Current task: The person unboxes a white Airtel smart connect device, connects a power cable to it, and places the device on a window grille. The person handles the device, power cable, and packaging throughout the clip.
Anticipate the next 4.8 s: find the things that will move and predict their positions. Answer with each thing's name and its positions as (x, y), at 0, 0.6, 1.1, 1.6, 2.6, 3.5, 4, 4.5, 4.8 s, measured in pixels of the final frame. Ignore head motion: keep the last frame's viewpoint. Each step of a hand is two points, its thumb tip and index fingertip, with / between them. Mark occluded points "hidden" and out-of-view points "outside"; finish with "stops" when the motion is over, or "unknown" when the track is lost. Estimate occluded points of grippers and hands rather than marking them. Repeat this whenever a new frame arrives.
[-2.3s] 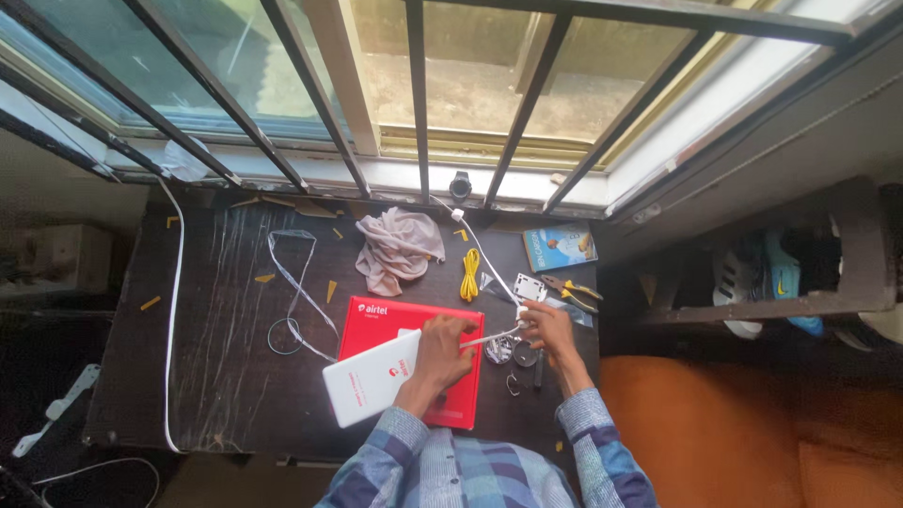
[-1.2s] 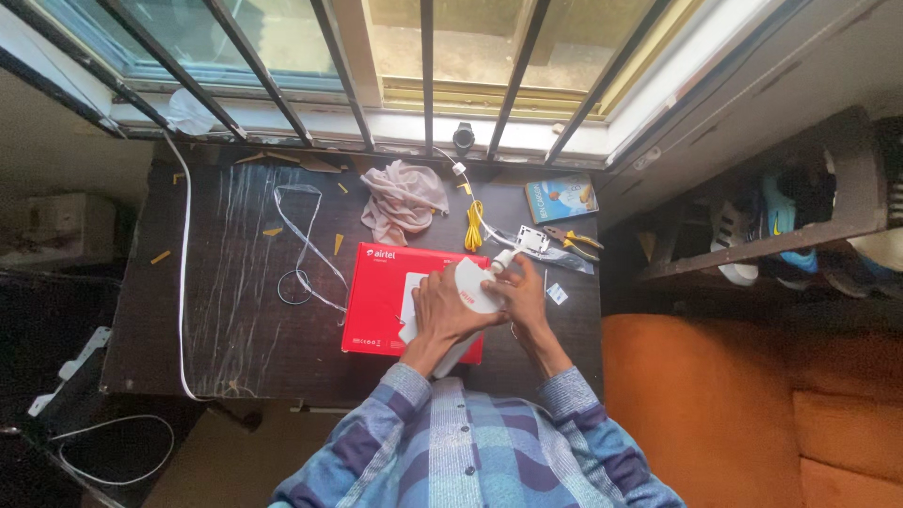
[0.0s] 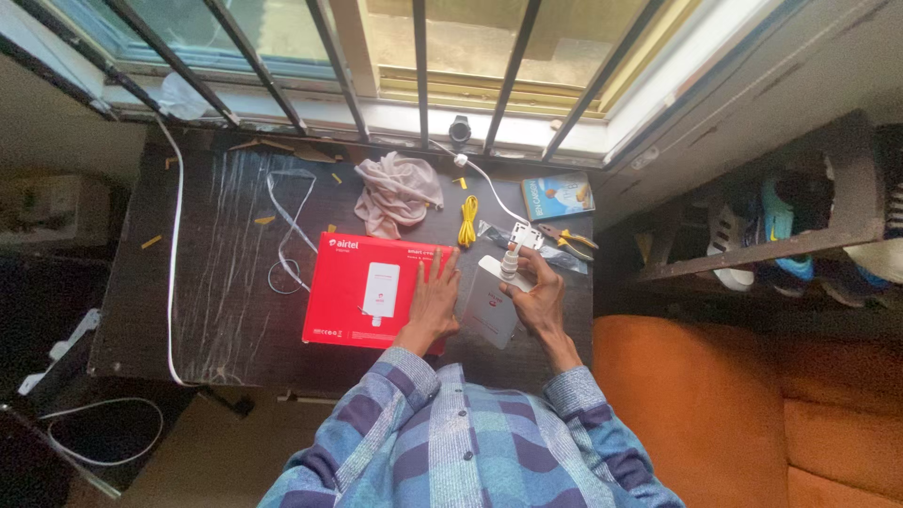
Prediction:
white Airtel device: (492, 301) (414, 286) (421, 292) (415, 291) (416, 297) (414, 297) (420, 297) stops
red Airtel box: (381, 294) (300, 287) stops
white power cable: (497, 198) (447, 222) (462, 221) (430, 226) (425, 235) stops
left hand: (452, 328)/(454, 274) (419, 298)/(398, 259) (424, 298)/(419, 277) stops
right hand: (501, 287)/(510, 248) (423, 290)/(421, 253) (433, 284)/(439, 269) (421, 285)/(432, 274) (416, 294)/(431, 280) (409, 298)/(431, 245) (429, 302)/(450, 244) (448, 298)/(453, 246) (444, 299)/(447, 244)

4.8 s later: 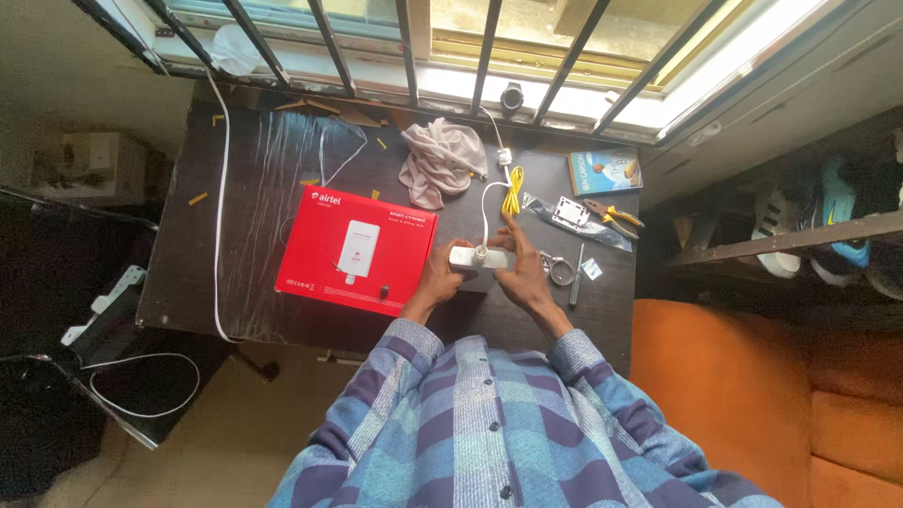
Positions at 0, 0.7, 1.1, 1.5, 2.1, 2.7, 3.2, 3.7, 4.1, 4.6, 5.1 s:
white Airtel device: (477, 264) (476, 264) (477, 265) (477, 265) (477, 264) (477, 265) (477, 264) (472, 266) (466, 265) (460, 259) (493, 273)
white power cable: (484, 200) (483, 199) (485, 199) (484, 200) (485, 201) (484, 200) (484, 200) (484, 201) (485, 202) (476, 194) (532, 204)
left hand: (476, 275)/(473, 252) (473, 276)/(472, 252) (474, 276)/(473, 252) (474, 277)/(472, 252) (475, 276)/(472, 253) (475, 276)/(472, 253) (472, 277)/(472, 254) (474, 276)/(472, 256) (472, 275)/(471, 255) (473, 265)/(462, 244) (499, 255)/(497, 244)
right hand: (503, 269)/(509, 214) (505, 267)/(511, 216) (506, 264)/(511, 216) (506, 266)/(511, 218) (495, 271)/(499, 218) (495, 272)/(500, 220) (498, 271)/(502, 219) (476, 264)/(491, 217) (472, 261)/(497, 214) (465, 248)/(485, 217) (541, 239)/(559, 235)

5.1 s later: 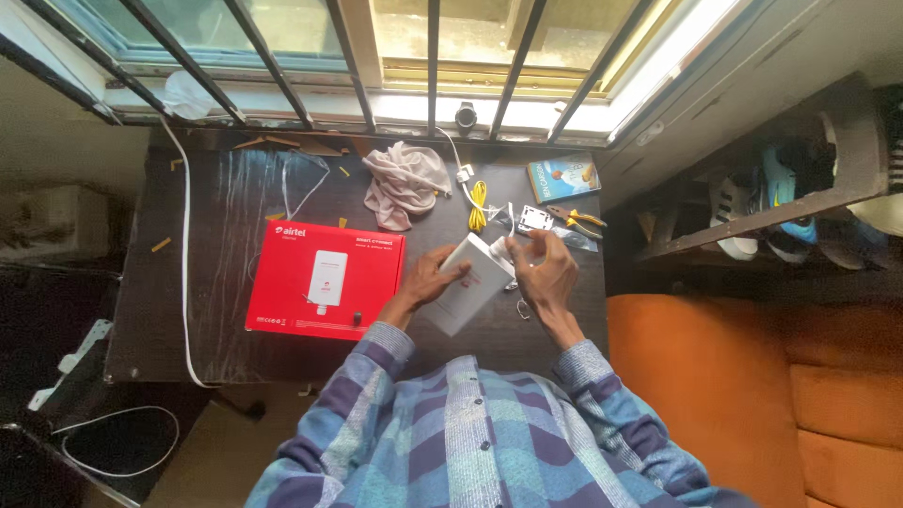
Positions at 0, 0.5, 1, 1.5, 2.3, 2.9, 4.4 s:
white Airtel device: (467, 284) (447, 278) (440, 277) (435, 257) (438, 261) (439, 260) (475, 270)
white power cable: (494, 212) (491, 199) (492, 201) (491, 203) (495, 212) (489, 209) (463, 205)
left hand: (470, 265)/(467, 254) (474, 279)/(449, 261) (471, 285)/(438, 261) (475, 282)/(450, 244) (469, 273)/(459, 251) (476, 272)/(467, 242) (490, 264)/(465, 252)
right hand: (507, 245)/(524, 239) (493, 249)/(500, 253) (486, 251)/(505, 262) (488, 241)/(503, 269) (493, 251)/(496, 274) (497, 245)/(505, 269) (512, 242)/(524, 213)

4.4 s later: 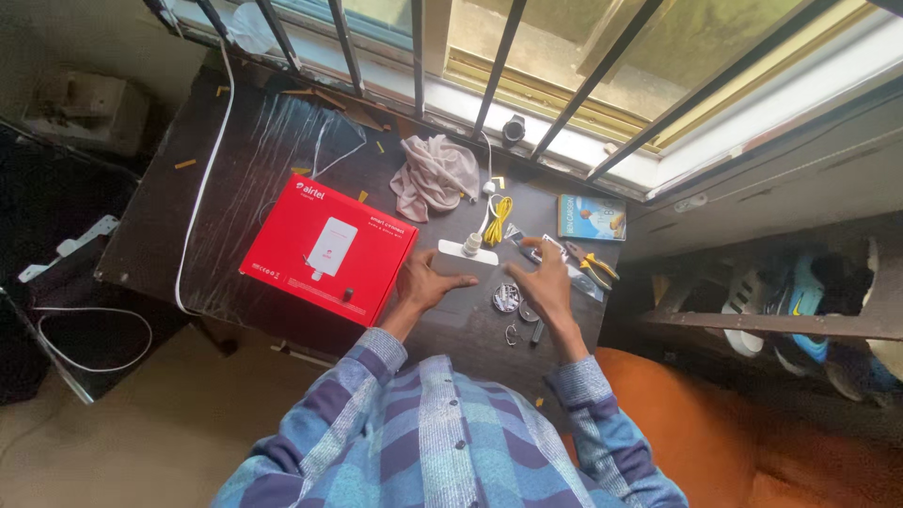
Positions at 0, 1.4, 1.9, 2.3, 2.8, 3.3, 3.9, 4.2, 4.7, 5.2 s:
white Airtel device: (460, 282) (445, 298) stops
small black rubber seal: (347, 295) (347, 295) (352, 282) (416, 267) (483, 266) (476, 261) (458, 250) (459, 243) (457, 249) (458, 251)
left hand: (476, 281)/(456, 261) (440, 296)/(418, 266) (420, 301)/(415, 286) (414, 285)/(418, 280) (482, 266)/(483, 260) (479, 259)/(478, 258) (457, 231)/(457, 231) (459, 218)/(459, 217) (456, 228)/(453, 244) (457, 233)/(455, 242)
right hand: (505, 265)/(525, 239) (465, 273)/(479, 263) (346, 286)/(351, 267) (414, 262)/(413, 245) (487, 273)/(490, 259) (483, 261)/(483, 252) (475, 252)/(474, 247) (462, 246)/(458, 242) stops

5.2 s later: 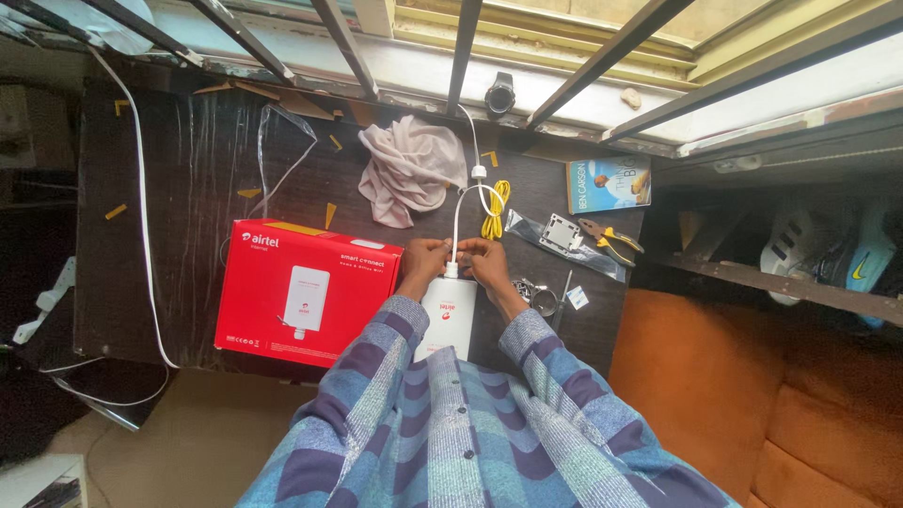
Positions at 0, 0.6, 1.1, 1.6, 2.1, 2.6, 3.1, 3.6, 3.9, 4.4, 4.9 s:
left hand: (450, 242)/(448, 250) (451, 242)/(451, 239) (443, 242)/(438, 246) (422, 246)/(425, 249) (451, 244)/(452, 243) (451, 243)/(453, 244) (449, 260)/(455, 240) (447, 250)/(448, 240) (442, 249)/(440, 241) (447, 254)/(445, 244) (447, 253)/(447, 243)

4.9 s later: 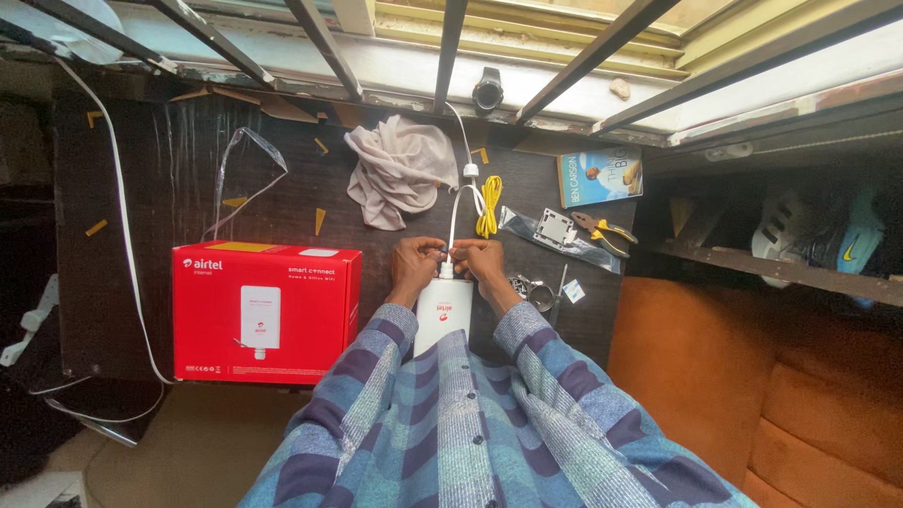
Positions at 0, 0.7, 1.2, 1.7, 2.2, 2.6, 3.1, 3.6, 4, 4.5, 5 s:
white Airtel device: (443, 316) (443, 316) (443, 316) (443, 316) (443, 316) (443, 316) (443, 316) (443, 316) (443, 316) (448, 328) (455, 332)
small black rubber seal: (447, 253) (446, 253) (447, 251) (449, 251) (449, 252) (451, 251) (452, 250) (448, 251) (452, 256) (451, 263) (458, 281)
left hand: (442, 254)/(441, 244) (440, 256)/(442, 243) (442, 256)/(442, 247) (441, 251)/(445, 242) (442, 252)/(445, 248) (444, 251)/(450, 244) (449, 247)/(452, 245) (445, 241)/(446, 242) (440, 258)/(435, 249) (448, 296)/(422, 281) (448, 314)/(436, 289)
right hand: (456, 250)/(453, 247) (453, 249)/(450, 247) (456, 248)/(451, 245) (452, 251)/(452, 246) (455, 254)/(453, 248) (455, 253)/(455, 249) (452, 253)/(455, 247) (455, 251)/(454, 249) (455, 252)/(455, 253) (455, 262)/(460, 254) (464, 318)/(468, 289)

